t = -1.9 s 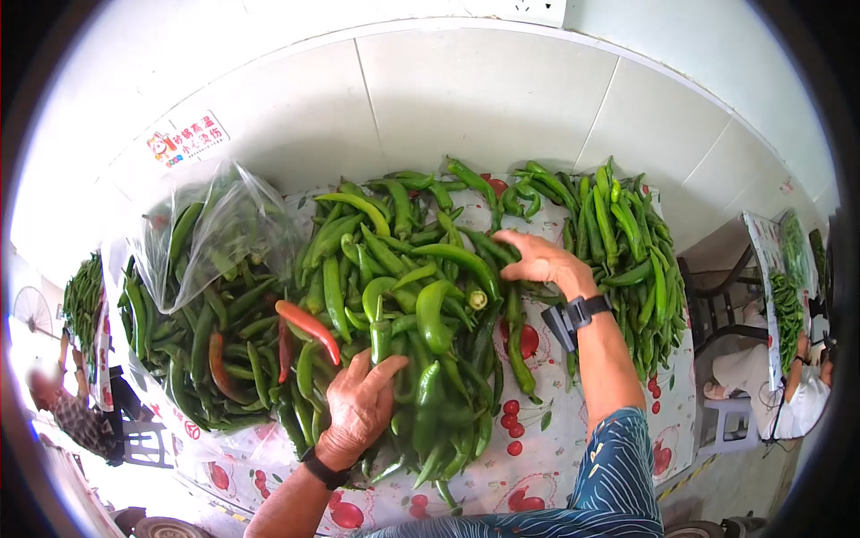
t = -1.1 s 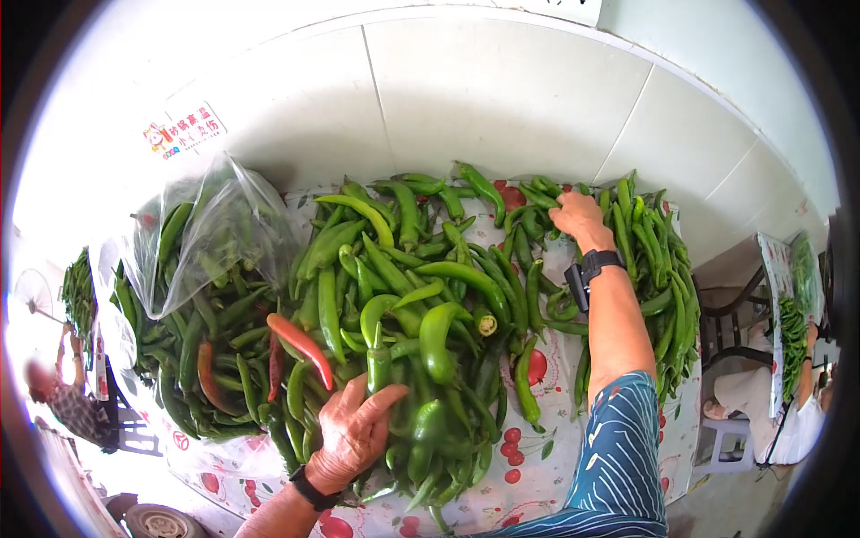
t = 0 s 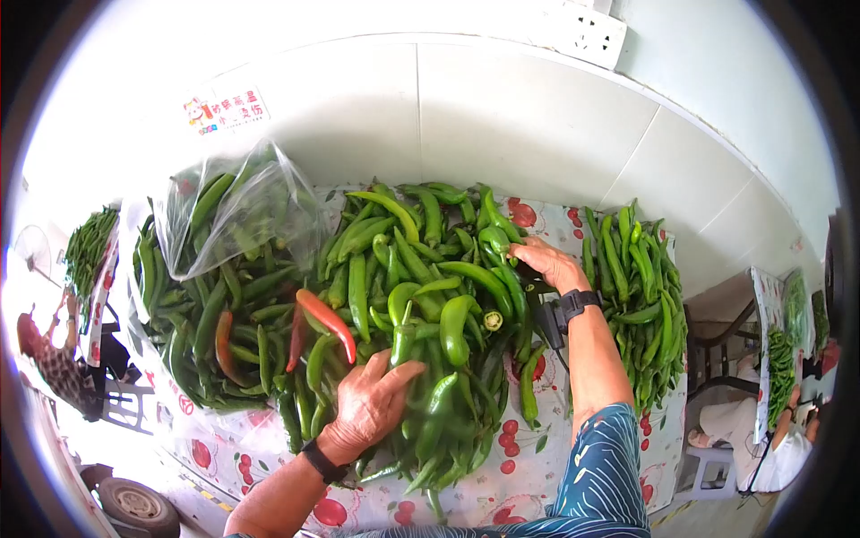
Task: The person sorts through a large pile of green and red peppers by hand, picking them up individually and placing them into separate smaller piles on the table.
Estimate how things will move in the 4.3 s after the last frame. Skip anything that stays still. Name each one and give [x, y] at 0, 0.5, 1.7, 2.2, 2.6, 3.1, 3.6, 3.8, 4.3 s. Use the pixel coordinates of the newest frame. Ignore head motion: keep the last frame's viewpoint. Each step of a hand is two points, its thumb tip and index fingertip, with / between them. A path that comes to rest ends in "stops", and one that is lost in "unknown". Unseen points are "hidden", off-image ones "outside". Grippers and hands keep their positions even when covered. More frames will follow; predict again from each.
short green pepper with stem: [402, 343] [401, 345] [399, 344] [399, 345] [383, 367] [358, 379] [379, 385] [378, 383] [373, 388]
handful of green peppers: [496, 243] [465, 268] hidden hidden hidden hidden hidden hidden hidden
pair of long green peppers: hidden hidden [531, 397] [524, 382] stops
left hand: [402, 383]/[419, 366] [399, 382]/[413, 369] [402, 383]/[412, 371] [402, 384]/[415, 369] [378, 387]/[379, 339] [356, 408]/[359, 383] [377, 403]/[371, 383] [374, 401]/[367, 377] [369, 409]/[365, 384]
right hand: [508, 249]/[510, 255] [479, 272]/[480, 259] [539, 401]/[554, 371] [506, 405]/[534, 376] [504, 402]/[534, 377] [504, 403]/[534, 378] [500, 399]/[536, 372] [503, 408]/[529, 380] [503, 422]/[546, 388]

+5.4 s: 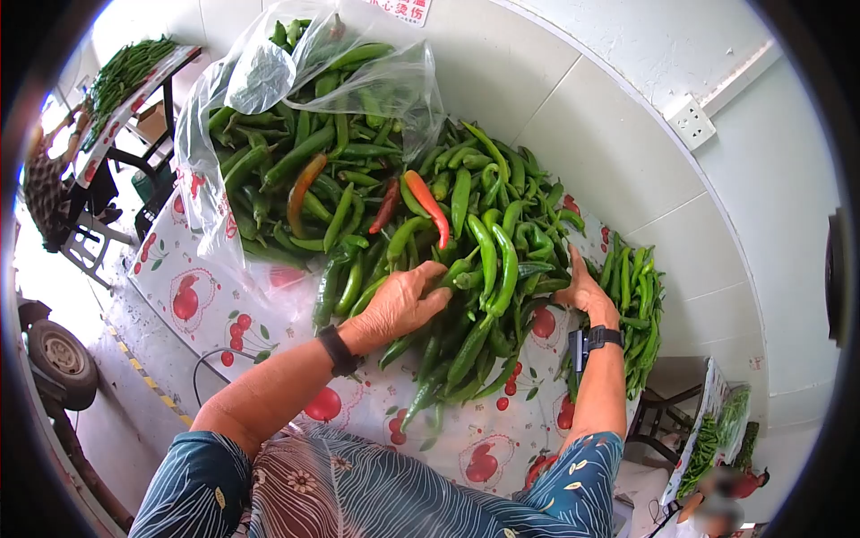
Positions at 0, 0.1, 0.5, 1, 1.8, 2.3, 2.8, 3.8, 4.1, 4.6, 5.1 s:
two bright green peppers: hidden hidden [544, 295] [586, 282] [533, 207] [534, 205] hidden hidden hidden hidden hidden
tapered light green pepper: hidden hidden hidden hidden hidden hidden hidden [560, 283] [566, 242] [546, 235] [549, 239]
right hand: [552, 300]/[572, 247] [553, 301]/[571, 249] [538, 321]/[555, 282] [573, 321]/[589, 303] [560, 210]/[564, 190] [614, 273]/[614, 267] [576, 297]/[592, 285] [567, 273]/[562, 268] [569, 239]/[574, 225] [583, 222]/[579, 215] [585, 264]/[580, 250]

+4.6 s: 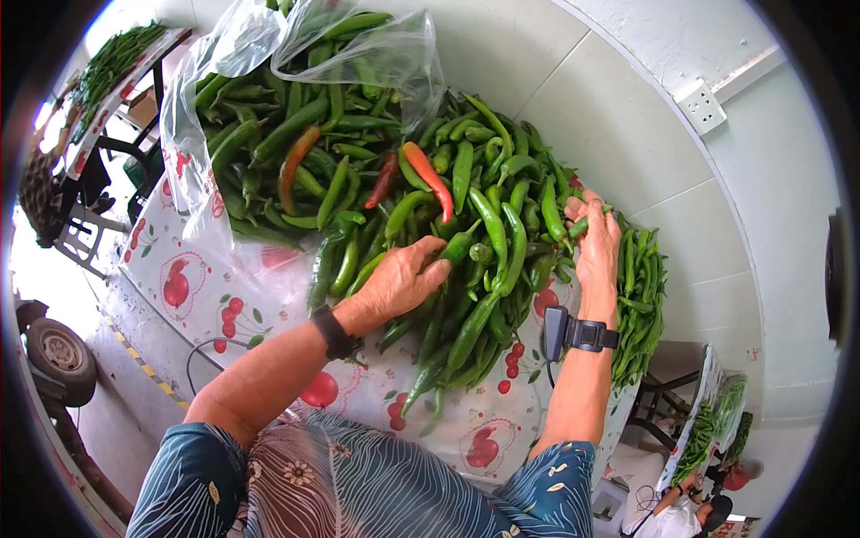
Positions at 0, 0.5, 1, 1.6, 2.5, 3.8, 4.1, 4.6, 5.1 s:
long green pepper: hidden hidden [604, 333] [601, 336] [565, 348] [543, 337] [528, 343] stops
right hand: [592, 200]/[586, 193] [595, 245]/[589, 230] [586, 356]/[596, 348] [578, 363]/[592, 357] [569, 364]/[595, 360] [538, 377]/[543, 358] [549, 373]/[556, 352] [558, 328]/[571, 322] [544, 301]/[548, 288]

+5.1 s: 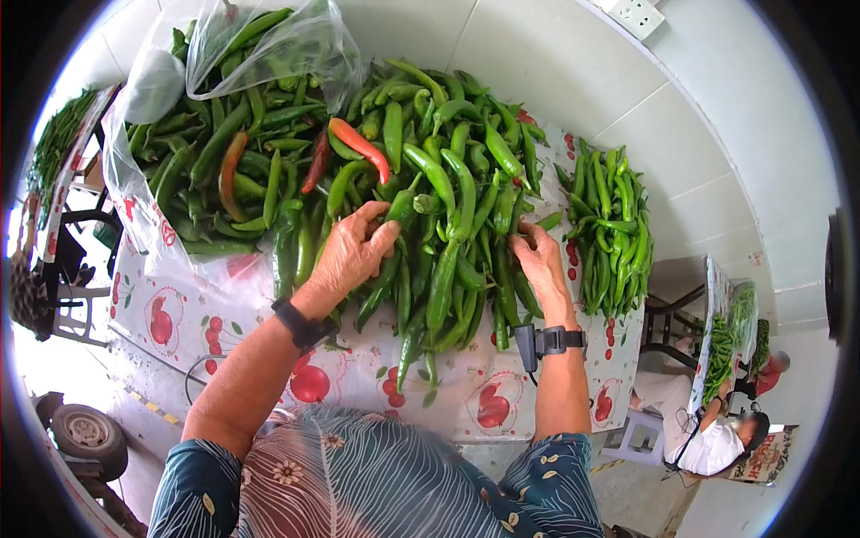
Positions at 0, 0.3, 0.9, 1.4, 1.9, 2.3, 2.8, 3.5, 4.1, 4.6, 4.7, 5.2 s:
small curved green pepper: [543, 225] [536, 224] [526, 174] hidden hidden hidden hidden hidden hidden hidden hidden hidden
slender green pepper: hidden hidden [583, 173] [581, 168] [555, 168] [547, 149] [548, 142] hidden hidden hidden hidden hidden
curved light green pepper: hidden hidden hidden hidden hidden hidden hidden [559, 180] [547, 170] [482, 135] [485, 141] [502, 157]
right hand: [514, 240]/[516, 227] [549, 230]/[553, 219] [524, 181]/[532, 163] [582, 190]/[599, 175] [572, 190]/[588, 177] [542, 178]/[547, 153] [530, 162]/[568, 138] [551, 197]/[563, 190] [548, 186]/[558, 176] [504, 158]/[514, 143] [526, 168]/[532, 156] [540, 231]/[551, 219]

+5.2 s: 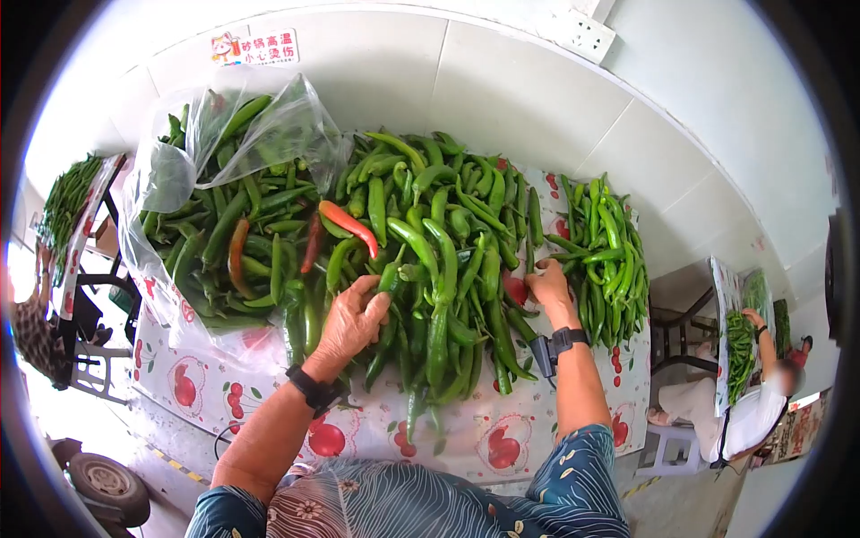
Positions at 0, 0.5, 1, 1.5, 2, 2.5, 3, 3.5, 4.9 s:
thick green pepper: hidden [576, 277] [590, 307] [567, 309] [491, 274] stops
thin curved green pepper: hidden hidden hidden hidden [562, 310] [562, 310] [562, 310] [547, 271] [524, 269]
right hand: [531, 276]/[540, 262] [570, 301]/[574, 289] [583, 338]/[600, 328] [553, 346]/[567, 330] [538, 350]/[551, 330] [532, 329]/[533, 320] [568, 283]/[574, 285] [518, 271]/[529, 248] [571, 329]/[585, 313]

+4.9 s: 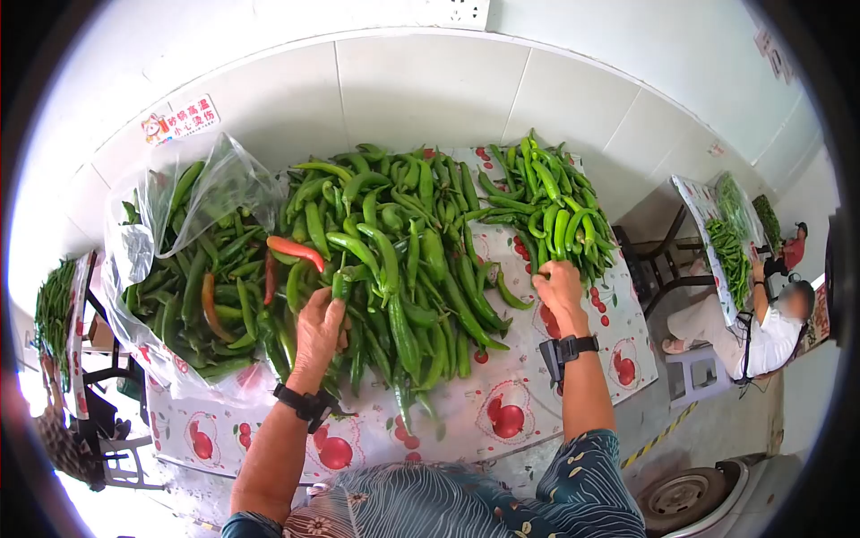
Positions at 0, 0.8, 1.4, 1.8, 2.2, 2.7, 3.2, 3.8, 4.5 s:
curved green pepper: [542, 253] [509, 257] [420, 211] [420, 211] [420, 211] [420, 211] [420, 211] [420, 211] hidden
yellowish green pepper: hidden hidden hidden [509, 247] [474, 222] [477, 218] [477, 218] [477, 218] hidden
small bunch of green peppers: hidden hidden hidden hidden hidden [485, 183] [480, 189] [451, 168] [395, 168]
right hand: [535, 284]/[546, 264] [506, 279]/[519, 260] [484, 239]/[491, 225] [513, 261]/[524, 247] [495, 218]/[500, 202] [503, 223]/[492, 183] [506, 228]/[490, 192] [465, 186]/[460, 161] [439, 203]/[439, 181]

